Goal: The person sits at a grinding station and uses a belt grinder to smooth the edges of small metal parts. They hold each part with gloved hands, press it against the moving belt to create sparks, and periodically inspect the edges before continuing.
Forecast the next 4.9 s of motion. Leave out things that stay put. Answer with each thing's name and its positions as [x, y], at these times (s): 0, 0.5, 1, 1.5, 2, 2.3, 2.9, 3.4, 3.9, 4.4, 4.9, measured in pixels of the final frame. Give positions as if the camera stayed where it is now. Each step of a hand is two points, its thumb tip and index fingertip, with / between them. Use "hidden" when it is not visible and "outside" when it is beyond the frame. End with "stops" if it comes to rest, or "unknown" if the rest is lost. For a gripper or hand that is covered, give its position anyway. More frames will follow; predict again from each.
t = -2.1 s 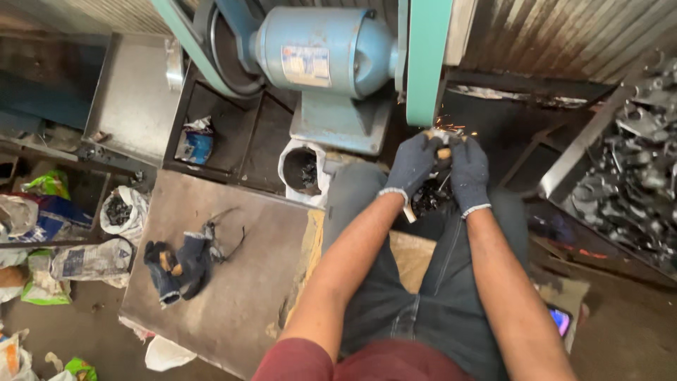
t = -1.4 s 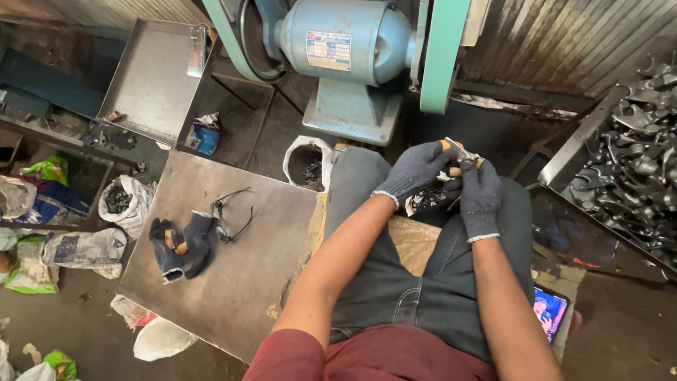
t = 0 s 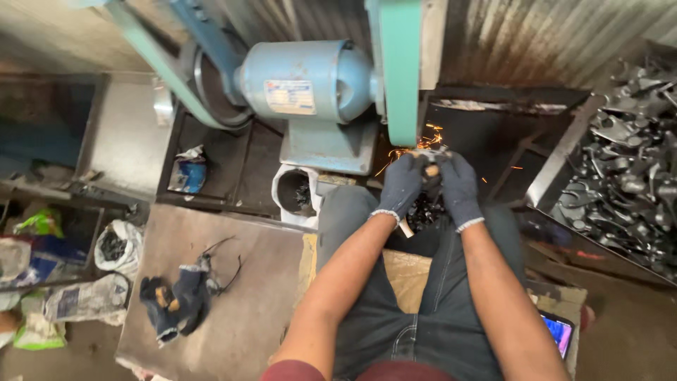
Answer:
small forked metal part: [431, 156] [419, 176] [408, 166] [416, 158] [430, 156] [446, 173] [411, 158] [439, 157] [418, 177] [411, 161] [426, 174]
left hand: [425, 158]/[422, 166] [415, 171]/[409, 181] [402, 166]/[398, 174] [410, 162]/[410, 170] [426, 159]/[424, 164] [438, 173]/[435, 177] [407, 162]/[405, 164] [433, 159]/[429, 165] [415, 188]/[408, 187] [411, 165]/[405, 171] [419, 182]/[410, 178]
right hand: [443, 157]/[439, 156] [423, 184]/[421, 164] [420, 171]/[419, 167] [429, 163]/[429, 160] [442, 161]/[443, 159] [458, 181]/[458, 170] [426, 164]/[425, 162] [449, 161]/[445, 162] [417, 180]/[413, 167] [419, 163]/[413, 164] [435, 169]/[422, 166]

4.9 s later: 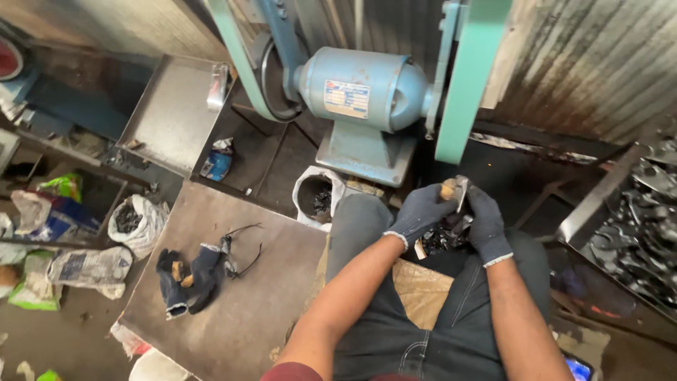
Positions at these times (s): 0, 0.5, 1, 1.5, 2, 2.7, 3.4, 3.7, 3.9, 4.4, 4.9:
small forked metal part: [461, 194] [438, 175] [456, 178] [458, 198] [452, 200] [446, 189] [447, 194] [443, 184] [451, 191] [444, 187] [445, 182]
left hand: [456, 199]/[446, 194] [439, 188]/[433, 192] [456, 192]/[450, 195] [446, 197]/[447, 189] [446, 194]/[448, 199] [442, 190]/[446, 187] [440, 191]/[444, 200] [441, 184]/[442, 189] [444, 189]/[444, 193] [438, 189]/[435, 195] [442, 179]/[437, 188]
right hand: [470, 191]/[457, 186] [442, 181]/[439, 184] [460, 184]/[457, 184] [454, 207]/[453, 192] [444, 216]/[447, 184] [439, 199]/[437, 178] [440, 203]/[435, 187] [447, 183]/[439, 180] [443, 201]/[448, 176] [443, 198]/[443, 183] [450, 185]/[445, 181]

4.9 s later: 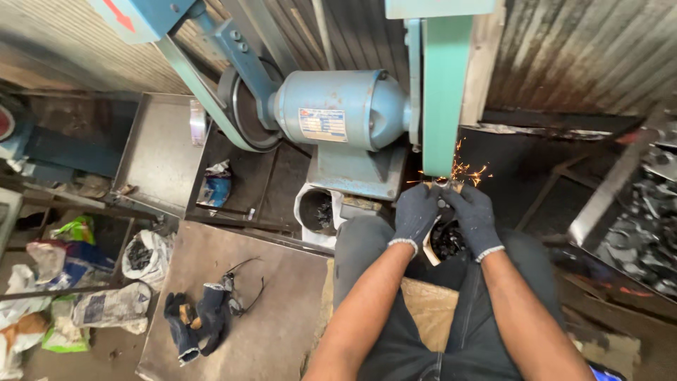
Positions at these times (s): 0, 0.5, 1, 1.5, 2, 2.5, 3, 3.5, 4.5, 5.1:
small forked metal part: [441, 188] [452, 202] [442, 204] [444, 189] [458, 202] [461, 172] [474, 200] [457, 196] [450, 195] [443, 188]
left hand: [437, 187]/[434, 195] [447, 200]/[442, 205] [438, 201]/[440, 209] [438, 194]/[443, 196] [449, 206]/[445, 214] [454, 189]/[464, 185] [480, 227]/[477, 229] [451, 208]/[439, 211] [440, 196]/[435, 194] [438, 187]/[437, 196]
right hand: [446, 191]/[441, 187] [440, 221]/[452, 192] [436, 215]/[432, 194] [438, 198]/[432, 183] [467, 200]/[474, 180] [471, 168]/[471, 161] [501, 184]/[489, 175] [459, 203]/[444, 192] [455, 196]/[451, 194] [455, 183]/[452, 186]

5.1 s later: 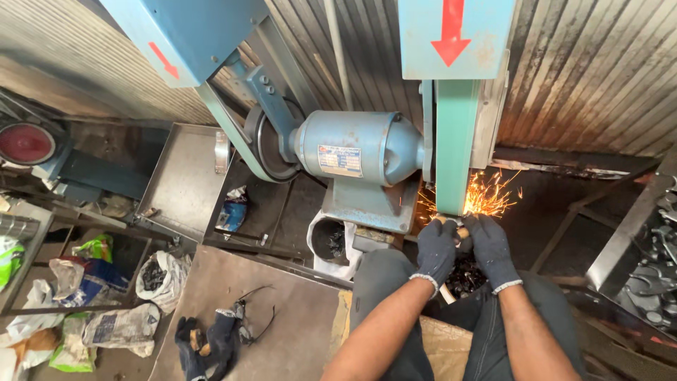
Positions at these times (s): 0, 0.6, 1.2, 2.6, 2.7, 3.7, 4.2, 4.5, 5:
small forked metal part: [457, 224] [466, 222] [472, 240] [470, 221] [470, 220] [459, 242] [455, 222] [458, 220] [450, 221]
left hand: [452, 223]/[451, 232] [462, 222]/[458, 232] [464, 238]/[464, 226] [463, 224]/[464, 233] [465, 223]/[466, 233] [460, 253]/[453, 250] [456, 229]/[448, 235] [460, 239]/[451, 239] [455, 237]/[446, 237]
right hand: [469, 219]/[465, 222] [480, 220]/[475, 223] [484, 241]/[477, 229] [481, 224]/[480, 219] [482, 225]/[481, 221] [459, 247]/[453, 232] [462, 219]/[452, 220] [467, 222]/[458, 216] [456, 225]/[450, 222]

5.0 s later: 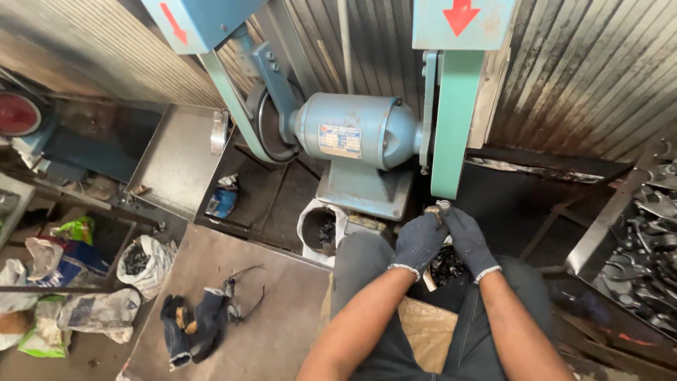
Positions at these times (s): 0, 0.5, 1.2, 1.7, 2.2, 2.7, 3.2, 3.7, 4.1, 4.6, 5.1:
small forked metal part: [441, 210] [455, 209] [451, 233] [451, 236] [447, 216] [448, 218] [453, 227] [449, 223] [436, 220] [469, 217] [445, 219]
left hand: [446, 223]/[437, 224] [460, 226]/[455, 227] [444, 226]/[445, 228] [447, 229]/[456, 235] [440, 215]/[446, 226] [442, 218]/[445, 229] [447, 228]/[444, 226] [446, 228]/[438, 231] [434, 211]/[430, 223] [463, 215]/[458, 216] [441, 221]/[445, 228]
right hand: [447, 213]/[440, 212] [461, 212]/[454, 214] [452, 247]/[448, 229] [442, 252]/[440, 221] [442, 222]/[437, 217] [443, 231]/[436, 217] [443, 250]/[446, 212] [443, 240]/[447, 220] [442, 219]/[442, 220] [461, 234]/[469, 209] [441, 230]/[435, 215]

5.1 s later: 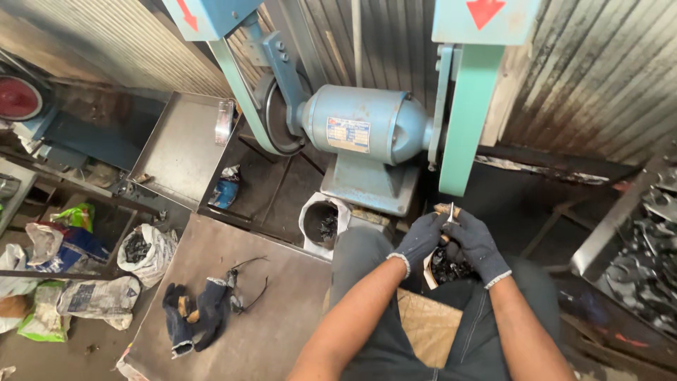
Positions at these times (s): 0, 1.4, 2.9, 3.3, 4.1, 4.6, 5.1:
small forked metal part: [451, 215] [472, 199] hidden hidden hidden hidden hidden
small forked metal part: hidden hidden [568, 239] [468, 243] [469, 241] [472, 245] [462, 251]
left hand: [446, 217]/[450, 224] [466, 216]/[472, 214] [498, 262]/[504, 236] [469, 246]/[465, 218] [447, 227]/[466, 234] [451, 232]/[466, 237] [460, 253]/[461, 258]
right hand: [446, 226]/[440, 210] [482, 192]/[481, 183] [594, 242]/[615, 226] [494, 249]/[504, 229] [485, 254]/[496, 235] [492, 256]/[505, 234] [482, 259]/[490, 239]

